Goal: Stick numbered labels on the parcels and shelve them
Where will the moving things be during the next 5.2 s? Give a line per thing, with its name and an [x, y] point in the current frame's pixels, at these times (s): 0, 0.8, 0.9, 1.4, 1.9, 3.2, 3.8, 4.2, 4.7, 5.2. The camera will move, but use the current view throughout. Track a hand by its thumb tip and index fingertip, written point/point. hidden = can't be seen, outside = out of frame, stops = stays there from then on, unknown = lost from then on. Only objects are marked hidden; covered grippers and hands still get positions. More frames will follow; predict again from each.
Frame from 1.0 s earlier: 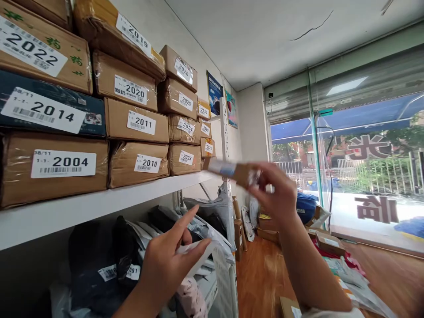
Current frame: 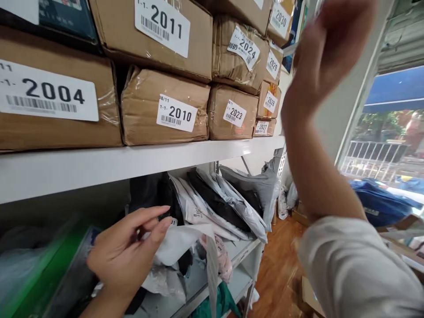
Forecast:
strip of numbered labels: [199, 246] outside outside [285, 304] [280, 297] [238, 264] [234, 271] [253, 289] [244, 280] [235, 273]
left hand: [165, 218]/[162, 208] outside outside/[264, 291] [217, 211]/[216, 212] [220, 202]/[214, 201] [217, 215]/[219, 216] [215, 216]/[210, 215] [218, 215]/[220, 210] [221, 216]/[226, 218] [222, 216]/[217, 217]
right hand: [295, 75]/[291, 56] [293, 286]/[284, 271] [307, 297]/[297, 285] [295, 297]/[284, 279] [284, 287]/[279, 285] [223, 220]/[218, 221] [220, 221]/[220, 230] [246, 248]/[241, 251] unknown

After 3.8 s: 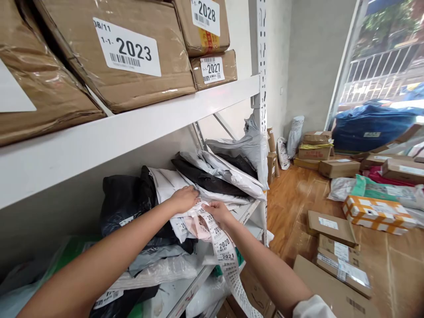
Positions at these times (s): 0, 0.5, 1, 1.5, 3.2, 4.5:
strip of numbered labels: [224, 247] [246, 257] [237, 251] [228, 246] hidden [248, 241]
long black mailer bag: [209, 179] [209, 179] [209, 179] [209, 179] [194, 178] [201, 185]
left hand: [199, 198]/[196, 198] [201, 196]/[203, 191] [205, 196]/[213, 195] [208, 195]/[205, 196] [216, 184]/[214, 186] [209, 183]/[212, 182]
right hand: [201, 204]/[205, 211] [235, 221]/[232, 224] unknown

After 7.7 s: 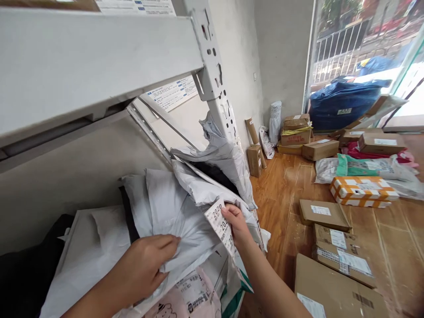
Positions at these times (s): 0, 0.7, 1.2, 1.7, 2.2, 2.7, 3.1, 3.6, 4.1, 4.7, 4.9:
strip of numbered labels: [227, 237] outside outside outside outside outside outside outside [213, 312] outside outside
light grey mailer bag: [174, 223] [155, 202] stops
white mailer bag: [207, 190] [207, 190] [207, 190] [207, 190] [207, 190] [207, 190] [207, 190] [203, 211] [209, 219] stops
left hand: [163, 263]/[174, 259] [175, 232]/[184, 248] [175, 242]/[168, 245] [178, 249]/[173, 252] [181, 246]/[176, 250] [175, 253]/[181, 244] [174, 251]/[179, 247] [174, 264]/[182, 264] [197, 237]/[187, 240] [198, 235]/[194, 233] [201, 237]/[197, 233]
right hand: [223, 210]/[224, 217] [191, 261]/[193, 256] [174, 256]/[184, 251] [178, 294]/[181, 286] [212, 307]/[209, 316] [184, 281]/[183, 286] [218, 299]/[222, 315] [230, 278]/[227, 261] [201, 248]/[211, 258] [205, 274]/[210, 272] [212, 284]/[212, 286]

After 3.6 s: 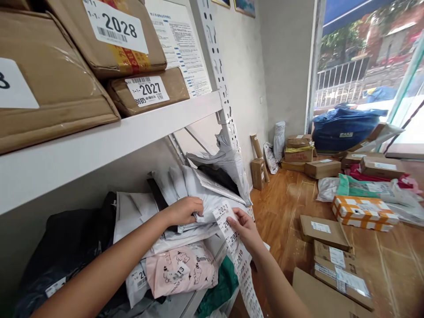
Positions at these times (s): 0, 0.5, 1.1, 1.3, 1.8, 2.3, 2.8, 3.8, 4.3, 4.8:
strip of numbered labels: [238, 254] [216, 242] [218, 256] [225, 260] [237, 262] [234, 243] [232, 249] [260, 258] [263, 264] [242, 226]
white mailer bag: [211, 198] [216, 196] [216, 196] [216, 196] [217, 191] [210, 189] [218, 213] stops
left hand: [194, 215]/[199, 216] [210, 202]/[202, 206] [209, 204]/[206, 204] [210, 206]/[207, 205] [204, 185]/[204, 176] [211, 198]/[212, 206] [217, 200]/[212, 203] [221, 214]/[219, 197] [222, 186]/[222, 186] [219, 207]/[218, 203]
right hand: [228, 216]/[227, 213] [212, 207]/[217, 217] [213, 218]/[216, 223] [217, 225]/[216, 231] [238, 231]/[234, 234] [230, 200]/[226, 201] [222, 204]/[228, 214] [263, 236]/[271, 253] [263, 240]/[262, 244] [233, 192]/[230, 195]

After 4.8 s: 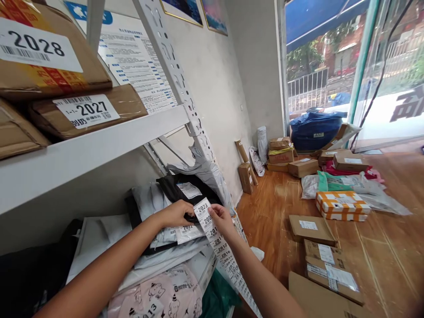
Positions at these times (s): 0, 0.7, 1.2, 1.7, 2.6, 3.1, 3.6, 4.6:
strip of numbered labels: [219, 246] [213, 246] [216, 253] [218, 265] [216, 263] [257, 302] outside outside
left hand: [194, 226]/[194, 222] [196, 207]/[192, 213] [195, 208]/[193, 207] [198, 206]/[190, 213] [193, 206]/[191, 206] [198, 209]/[197, 193] unknown
right hand: [208, 208]/[206, 211] [204, 211]/[205, 219] [200, 213]/[205, 221] [201, 218]/[203, 223] [206, 228]/[210, 233] [255, 271]/[256, 282] outside outside

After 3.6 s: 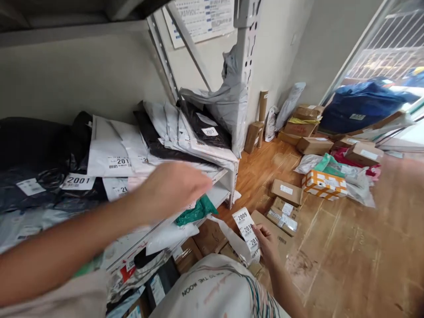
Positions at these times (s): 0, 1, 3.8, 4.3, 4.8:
strip of numbered labels: [248, 234] [196, 290] [156, 260] [157, 256] [154, 260]
right hand: [254, 227]/[254, 234] [197, 291]/[198, 284] [158, 253]/[160, 252] [160, 246]/[161, 250] [157, 248]/[158, 252]

